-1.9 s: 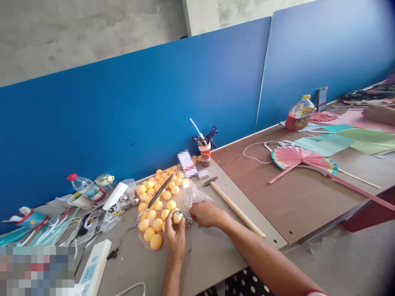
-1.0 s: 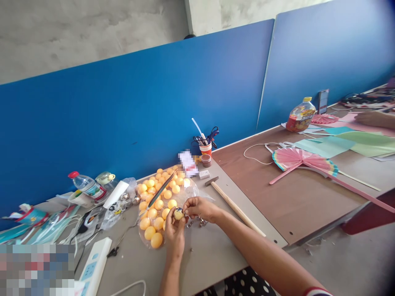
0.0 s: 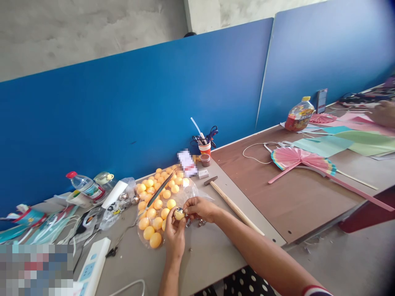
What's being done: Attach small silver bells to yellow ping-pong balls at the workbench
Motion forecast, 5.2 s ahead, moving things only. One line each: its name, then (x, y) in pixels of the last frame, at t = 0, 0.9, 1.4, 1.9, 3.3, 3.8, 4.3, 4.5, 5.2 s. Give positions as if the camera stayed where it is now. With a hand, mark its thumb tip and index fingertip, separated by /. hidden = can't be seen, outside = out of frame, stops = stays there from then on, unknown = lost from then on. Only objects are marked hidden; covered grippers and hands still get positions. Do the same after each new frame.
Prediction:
right hand: (185, 213)/(185, 212) (184, 213)/(186, 211) (196, 219)/(191, 215) (199, 219)/(195, 216) (184, 205)/(189, 203) (192, 205)/(191, 199) (185, 206)/(185, 203) (185, 208)/(185, 205) (184, 204)/(185, 203)

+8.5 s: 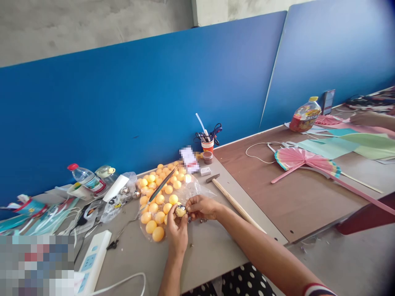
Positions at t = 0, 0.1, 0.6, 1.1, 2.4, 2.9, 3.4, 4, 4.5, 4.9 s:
right hand: (185, 212)/(187, 210) (185, 212)/(187, 210) (185, 211)/(187, 209) (189, 209)/(189, 208) (192, 205)/(188, 207) (200, 215)/(197, 210) (202, 204)/(194, 201) (197, 203)/(195, 205) (195, 205)/(190, 204) (196, 203)/(192, 202)

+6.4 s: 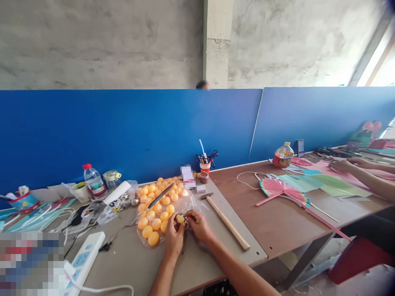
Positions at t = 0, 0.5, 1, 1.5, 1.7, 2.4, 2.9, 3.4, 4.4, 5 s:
right hand: (187, 220)/(185, 218) (188, 220)/(185, 219) (187, 223)/(184, 223) (185, 221)/(186, 223) (185, 220)/(187, 223) (185, 220)/(188, 222) (184, 218)/(188, 221) (197, 207)/(195, 209) (191, 230)/(190, 231) (193, 217)/(191, 218)

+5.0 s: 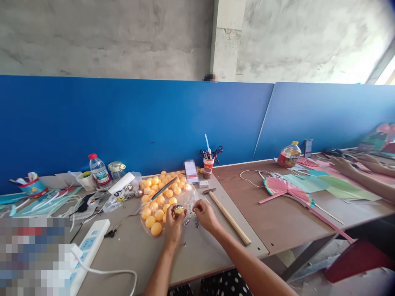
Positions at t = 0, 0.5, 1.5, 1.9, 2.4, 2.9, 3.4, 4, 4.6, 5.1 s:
hammer with wooden handle: (226, 215) (226, 215) (226, 215) (226, 215) (226, 215) (226, 215) (228, 214) (223, 205) (208, 221) (212, 233)
right hand: (196, 210)/(194, 211) (188, 210)/(188, 208) (188, 211)/(190, 211) (189, 213)/(191, 213) (187, 212)/(191, 212) (190, 207)/(194, 210) (210, 200)/(209, 199) (215, 198)/(213, 202) (194, 209)/(198, 214) (197, 214)/(201, 220)

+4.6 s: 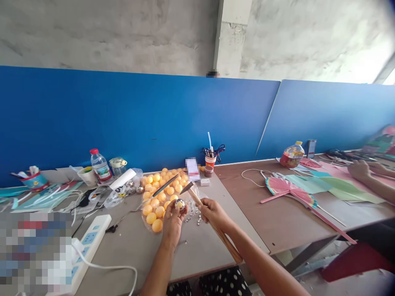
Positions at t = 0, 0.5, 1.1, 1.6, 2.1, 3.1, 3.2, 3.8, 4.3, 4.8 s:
hammer with wooden handle: (210, 220) (214, 231) (213, 226) (215, 236) (216, 225) (225, 212) stops
left hand: (180, 205)/(177, 201) (180, 205)/(177, 202) (185, 207)/(181, 202) (188, 211)/(183, 202) (186, 211)/(182, 202) (183, 207)/(181, 205) (182, 206)/(180, 205) (181, 205)/(179, 204) (184, 209)/(181, 203) (187, 208)/(182, 204)
right hand: (196, 207)/(200, 212) (199, 212)/(202, 218) (199, 209)/(203, 214) (200, 214)/(203, 220) (202, 211)/(202, 215) (215, 202)/(213, 202) (215, 202)/(213, 201) (196, 215)/(194, 218) (197, 203)/(191, 205) (197, 203)/(191, 206)

